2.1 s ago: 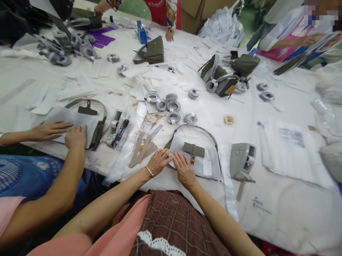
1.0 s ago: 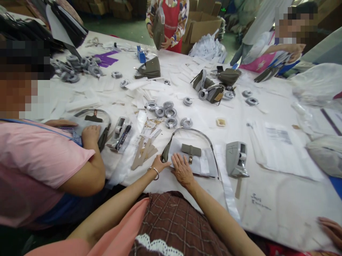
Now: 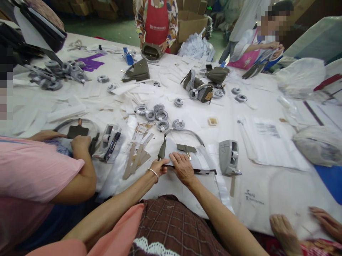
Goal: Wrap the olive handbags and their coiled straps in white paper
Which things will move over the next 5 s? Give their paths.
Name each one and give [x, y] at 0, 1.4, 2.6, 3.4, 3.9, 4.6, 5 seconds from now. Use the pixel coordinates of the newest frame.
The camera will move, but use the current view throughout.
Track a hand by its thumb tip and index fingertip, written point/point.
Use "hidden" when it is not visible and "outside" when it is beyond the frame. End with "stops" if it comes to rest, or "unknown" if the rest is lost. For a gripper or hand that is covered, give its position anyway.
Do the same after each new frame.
olive handbag with gold clasp: [186, 156] [172, 138] [171, 140] [170, 137] [170, 135] [179, 142] [192, 161]
long white paper strip: hidden hidden hidden [202, 150] [196, 155] [189, 160] [186, 156]
left hand: [171, 159]/[167, 160] [152, 145]/[153, 138] [150, 147]/[152, 140] [149, 147]/[149, 140] [150, 145]/[150, 139] [155, 149]/[158, 143] [173, 171]/[177, 170]
right hand: [174, 164]/[170, 154] [215, 164]/[214, 162] [206, 169]/[213, 164] [195, 152]/[202, 149] [196, 166]/[197, 162] [187, 171]/[187, 173] [177, 197]/[175, 196]

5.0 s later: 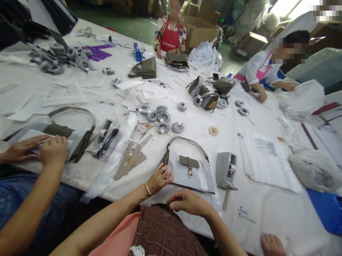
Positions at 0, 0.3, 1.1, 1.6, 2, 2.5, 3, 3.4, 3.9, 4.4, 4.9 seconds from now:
long white paper strip: [183, 163] [182, 159] [181, 155] [181, 152] [180, 160] [179, 161] [180, 160] [178, 162] stops
left hand: [168, 178]/[173, 177] [170, 177]/[174, 176] [170, 172]/[177, 170] [171, 172]/[177, 170] [172, 173]/[176, 170] [172, 175]/[175, 163] [171, 172]/[176, 170] [171, 172]/[176, 172] [170, 171]/[178, 168] [171, 173]/[178, 171] [171, 177]/[179, 174]
right hand: [170, 208]/[167, 206] [192, 152]/[192, 155] [186, 143]/[189, 146] [185, 140]/[188, 143] [175, 168]/[175, 170] [171, 169]/[173, 172] [190, 160]/[190, 160] [185, 157]/[183, 157] [189, 159]/[188, 159] [183, 182]/[180, 180] [172, 195]/[170, 194]

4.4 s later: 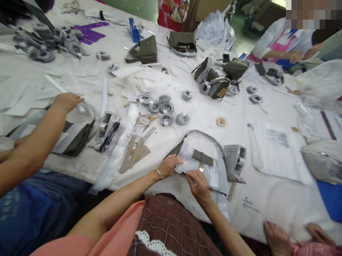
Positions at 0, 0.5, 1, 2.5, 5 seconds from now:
left hand: [176, 167]/[183, 164] [176, 171]/[184, 168] [179, 171]/[186, 169] [181, 171]/[179, 172] [59, 153]/[68, 146]
right hand: [189, 177]/[186, 175] [177, 187]/[175, 186] [173, 183]/[170, 184] [181, 164]/[180, 166] unknown

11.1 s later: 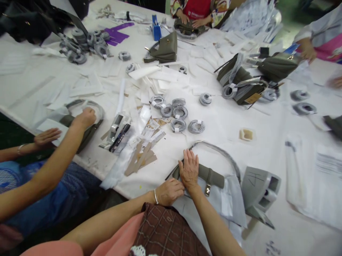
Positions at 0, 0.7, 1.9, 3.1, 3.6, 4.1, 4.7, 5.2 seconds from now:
coiled strap: [178, 126] [178, 126] [177, 155] [193, 157] [190, 158] [189, 158] [190, 158] [186, 156]
short white paper strip: hidden hidden hidden hidden hidden hidden [146, 130] [166, 148]
left hand: [180, 195]/[183, 195] [180, 160]/[182, 162] [178, 155]/[176, 150] [154, 141]/[156, 138] [157, 137]/[157, 136] [154, 143]/[155, 141] [150, 134]/[151, 132] [165, 147]/[165, 146]
right hand: [179, 162]/[183, 151] [180, 161]/[180, 151] [181, 175]/[182, 168] [197, 152]/[198, 145] [192, 155]/[193, 148] [192, 156]/[193, 149] [194, 156]/[196, 148] [169, 148]/[169, 144]

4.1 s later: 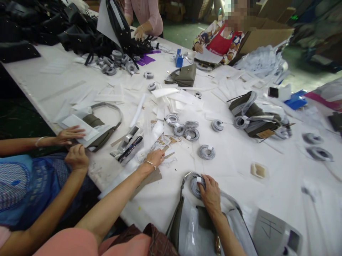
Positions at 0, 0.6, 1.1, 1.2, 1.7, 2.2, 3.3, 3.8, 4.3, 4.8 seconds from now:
short white paper strip: hidden [158, 145] [178, 170] [179, 171] [181, 178] [179, 175] hidden [178, 186] [174, 189] [175, 190]
left hand: [162, 160]/[164, 158] [162, 150]/[163, 148] [179, 169]/[177, 167] [179, 171]/[175, 169] [181, 177]/[178, 179] [178, 174]/[182, 174] [184, 183]/[186, 177] [180, 187]/[179, 190] [177, 183]/[173, 190] [176, 185]/[174, 190]
right hand: [200, 183]/[202, 175] [203, 183]/[206, 174] [182, 171]/[181, 165] [180, 171]/[179, 169] [188, 170]/[185, 169] [185, 182]/[181, 180] [181, 182]/[178, 175] [176, 189]/[177, 177] [172, 192]/[173, 188] [173, 196]/[173, 186]

